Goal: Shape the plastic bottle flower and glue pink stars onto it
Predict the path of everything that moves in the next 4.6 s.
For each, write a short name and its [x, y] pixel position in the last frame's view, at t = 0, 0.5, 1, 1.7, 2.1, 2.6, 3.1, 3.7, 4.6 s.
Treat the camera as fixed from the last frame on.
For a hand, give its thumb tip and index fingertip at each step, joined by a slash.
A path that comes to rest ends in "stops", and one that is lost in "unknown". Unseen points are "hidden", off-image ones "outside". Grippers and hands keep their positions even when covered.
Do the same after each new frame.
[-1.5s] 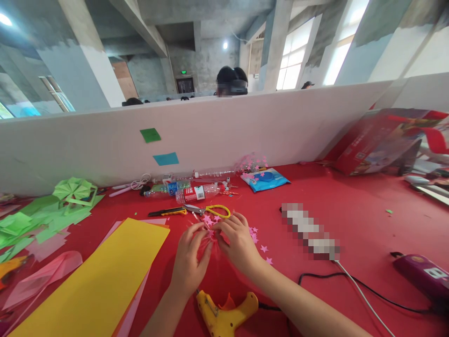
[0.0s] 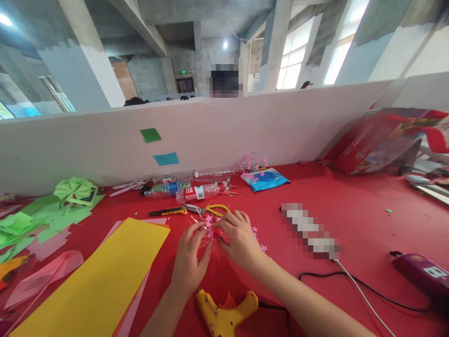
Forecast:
small pink star: hidden hidden hidden hidden hidden [257, 231] [230, 271] [226, 269] hidden
left hand: [207, 243]/[210, 231] [202, 241]/[205, 230] [192, 234]/[194, 226] [187, 241]/[191, 237] [191, 247]/[196, 242] [197, 251]/[202, 245] [227, 275]/[230, 283] [225, 269]/[226, 278] [192, 250]/[196, 254]
right hand: [220, 233]/[212, 228] [238, 210]/[234, 215] [248, 208]/[244, 213] [256, 239]/[254, 243] [257, 236]/[253, 240] [259, 228]/[257, 232] [236, 271]/[234, 279] [235, 275]/[229, 274] [238, 314]/[229, 315]

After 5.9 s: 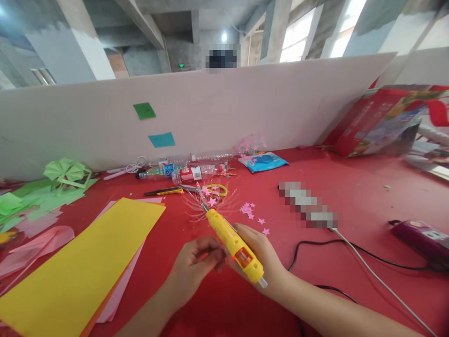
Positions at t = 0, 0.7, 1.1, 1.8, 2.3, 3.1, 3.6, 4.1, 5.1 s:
yellow hot glue gun: [236, 247] [234, 245] [235, 245] [234, 247] [232, 247] [219, 282] stops
small pink star: hidden [195, 221] [194, 221] [194, 221] [192, 222] [207, 236] [214, 245] [214, 250] [213, 204]
left hand: [223, 251]/[225, 260] [193, 224]/[196, 235] [192, 224]/[194, 235] [191, 225]/[194, 234] [190, 226]/[193, 231] [205, 236]/[205, 247] [214, 247]/[209, 259] [211, 248]/[212, 255] [214, 202]/[214, 198]
right hand: [223, 252]/[237, 257] [225, 250]/[239, 262] [223, 250]/[242, 260] [221, 253]/[239, 264] [223, 253]/[242, 262] [224, 254]/[220, 254] [226, 246]/[220, 249] [221, 246]/[218, 249] [228, 196]/[226, 199]

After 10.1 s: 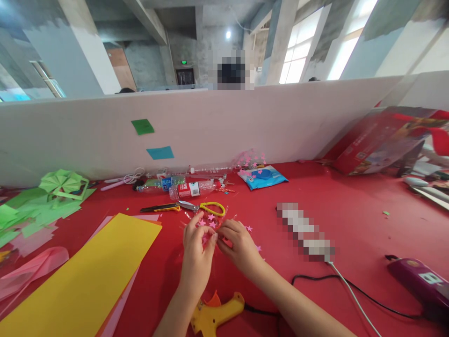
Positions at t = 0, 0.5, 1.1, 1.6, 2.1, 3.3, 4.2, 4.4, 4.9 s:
left hand: [212, 233]/[214, 235] [212, 232]/[215, 235] [213, 234]/[215, 235] [215, 235]/[215, 237] [212, 234]/[214, 235] [201, 231]/[205, 225] [189, 223]/[186, 228] [181, 222]/[180, 227] [171, 219]/[174, 221]
right hand: [216, 234]/[215, 241] [215, 234]/[216, 242] [219, 235]/[215, 239] [218, 234]/[215, 238] [217, 236]/[215, 242] [223, 232]/[215, 225] [234, 218]/[236, 223] [234, 217]/[236, 221] [233, 231]/[232, 228]

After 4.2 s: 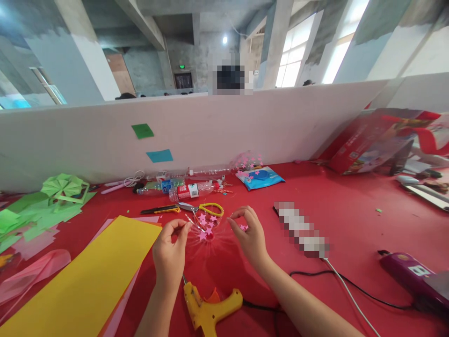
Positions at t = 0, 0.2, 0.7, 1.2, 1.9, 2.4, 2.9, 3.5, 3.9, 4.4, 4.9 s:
clear plastic bottle flower: [209, 232] [209, 232] [206, 232] [206, 232] [206, 230] [205, 231] [205, 231] [205, 231] [206, 229] [198, 235] [188, 232]
left hand: [188, 223]/[185, 227] [181, 222]/[180, 227] [171, 219]/[174, 222] [173, 240]/[180, 237] [181, 233]/[180, 237] [164, 229]/[165, 226] [173, 230]/[175, 227] [171, 238]/[174, 235] [196, 243]/[199, 231] [200, 240]/[195, 228] [191, 241]/[188, 231]
right hand: [231, 218]/[233, 222] [232, 217]/[234, 220] [231, 230]/[231, 227] [225, 228]/[221, 223] [227, 206]/[220, 204] [230, 231]/[227, 234] [230, 241]/[224, 241] [238, 228]/[234, 228] [225, 235]/[222, 227] [217, 242]/[215, 230] [226, 220]/[219, 219]

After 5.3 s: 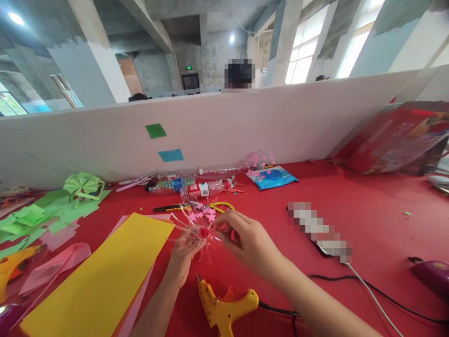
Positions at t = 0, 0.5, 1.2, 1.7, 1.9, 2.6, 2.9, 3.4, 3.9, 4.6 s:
right hand: [224, 231]/[216, 231] [217, 233]/[213, 232] [221, 232]/[217, 240] [222, 234]/[213, 233] [226, 231]/[218, 232] [216, 239]/[212, 247] [214, 247]/[215, 259] [217, 239]/[210, 242] [216, 239]/[208, 237] [218, 238]/[212, 248]

